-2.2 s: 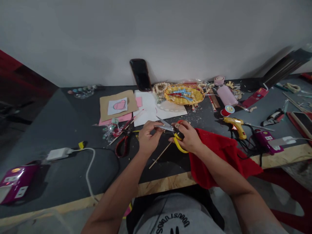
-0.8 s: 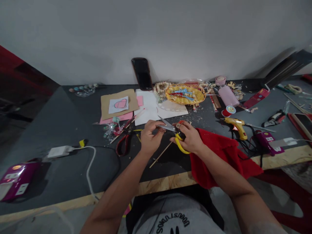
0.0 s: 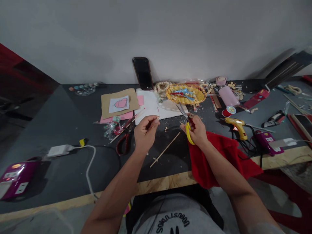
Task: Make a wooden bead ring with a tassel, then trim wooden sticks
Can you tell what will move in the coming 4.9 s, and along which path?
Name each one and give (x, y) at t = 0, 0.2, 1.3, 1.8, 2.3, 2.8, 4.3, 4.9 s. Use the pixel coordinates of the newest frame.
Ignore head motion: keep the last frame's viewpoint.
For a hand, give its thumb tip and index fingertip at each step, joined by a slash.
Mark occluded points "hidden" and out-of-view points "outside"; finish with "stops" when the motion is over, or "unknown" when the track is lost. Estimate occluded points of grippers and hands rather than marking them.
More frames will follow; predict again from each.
yellow and red handled scissors: (187, 122) (179, 129) (176, 133) stops
tiny wooden stick piece: (158, 118) (162, 120) (165, 129) stops
left hand: (158, 120)/(158, 118) (162, 122)/(162, 121) (166, 127)/(167, 129) stops
right hand: (180, 126)/(184, 116) (174, 134)/(177, 120) (170, 139)/(172, 124) stops

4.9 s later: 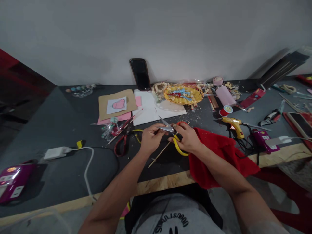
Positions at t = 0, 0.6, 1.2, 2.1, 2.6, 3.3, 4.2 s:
yellow and red handled scissors: (175, 133) (174, 133) (174, 134) (188, 122) (188, 121) (176, 132) (175, 131)
short wooden stick: hidden hidden hidden (131, 142) (143, 130) (153, 133) (155, 137)
tiny wooden stick piece: (164, 131) (165, 131) (165, 131) (159, 122) hidden hidden hidden
left hand: (165, 128)/(167, 130) (166, 130)/(167, 129) (166, 129)/(167, 132) (159, 126)/(159, 125) (170, 124)/(170, 126) (163, 128)/(163, 124) (165, 127)/(164, 126)
right hand: (168, 140)/(169, 126) (167, 141)/(169, 126) (167, 141)/(169, 128) (180, 123)/(183, 114) (181, 121)/(183, 113) (170, 136)/(171, 123) (169, 135)/(171, 122)

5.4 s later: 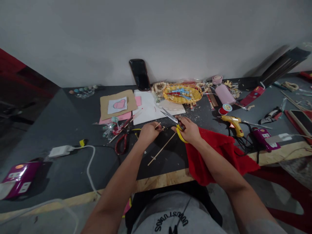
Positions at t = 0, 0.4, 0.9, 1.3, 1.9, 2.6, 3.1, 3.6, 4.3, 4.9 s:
yellow and red handled scissors: (178, 124) (177, 127) (174, 130) stops
tiny wooden stick piece: (158, 125) (158, 119) (162, 124) (163, 125) (162, 123) (163, 127) (163, 128) (163, 129) (163, 129) (166, 127)
left hand: (160, 130)/(160, 130) (159, 122)/(161, 121) (165, 124)/(165, 124) (164, 125)/(165, 127) (164, 123)/(164, 124) (164, 126)/(165, 127) (164, 127)/(165, 129) (166, 127)/(166, 129) (166, 127)/(165, 129) (167, 127)/(166, 127)
right hand: (172, 127)/(175, 118) (171, 130)/(174, 117) (168, 135)/(170, 120) (168, 136)/(170, 122) (168, 135)/(170, 121) (166, 137)/(168, 124) (166, 138)/(168, 123) (166, 138)/(168, 125) (165, 139)/(168, 123) (167, 136)/(169, 124)

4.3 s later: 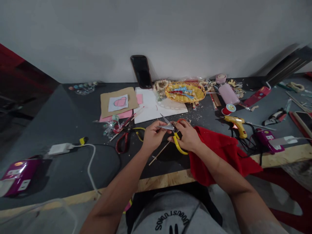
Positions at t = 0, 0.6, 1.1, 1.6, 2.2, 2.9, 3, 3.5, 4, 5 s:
yellow and red handled scissors: (175, 132) (175, 131) (175, 131) (175, 132) (175, 131) (174, 132) (174, 132) (175, 131) (175, 132) (179, 127)
tiny wooden stick piece: (166, 129) (168, 126) (166, 129) (166, 128) (165, 129) (166, 128) (166, 129) (166, 128) (166, 129) (160, 123)
left hand: (168, 127)/(167, 129) (169, 127)/(168, 127) (168, 127)/(168, 129) (168, 127)/(169, 129) (166, 129)/(168, 129) (167, 127)/(168, 130) (166, 127)/(168, 130) (167, 127)/(168, 129) (169, 126)/(168, 132) (159, 123)/(161, 125)
right hand: (168, 139)/(170, 122) (169, 136)/(171, 124) (168, 138)/(171, 122) (168, 137)/(172, 124) (167, 140)/(170, 122) (168, 138)/(170, 125) (168, 139)/(170, 126) (168, 139)/(170, 123) (168, 139)/(170, 124) (174, 132)/(176, 119)

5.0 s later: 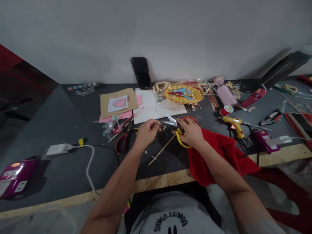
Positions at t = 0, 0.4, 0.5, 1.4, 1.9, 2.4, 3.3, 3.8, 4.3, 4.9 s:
yellow and red handled scissors: (178, 127) (179, 129) (179, 129) (175, 130) (175, 129) (175, 129) (182, 122) (182, 122) (176, 129) (176, 130)
short wooden stick: hidden (136, 140) (136, 140) (155, 135) (157, 135) (157, 136) hidden hidden hidden hidden
tiny wooden stick piece: hidden hidden hidden hidden hidden hidden (157, 128) (159, 121) (164, 125) (165, 125)
left hand: (159, 124)/(160, 126) (165, 126)/(166, 125) (167, 127)/(166, 126) (164, 127)/(160, 123) (165, 129)/(160, 123) (165, 129)/(160, 124) (161, 128)/(162, 126) (159, 124)/(161, 123) (167, 125)/(165, 124) (168, 127)/(166, 124)
right hand: (173, 132)/(175, 119) (176, 134)/(176, 121) (176, 134)/(175, 122) (169, 136)/(171, 121) (169, 135)/(172, 121) (169, 135)/(171, 121) (176, 125)/(179, 116) (176, 126)/(179, 116) (170, 135)/(172, 121) (170, 136)/(171, 122)

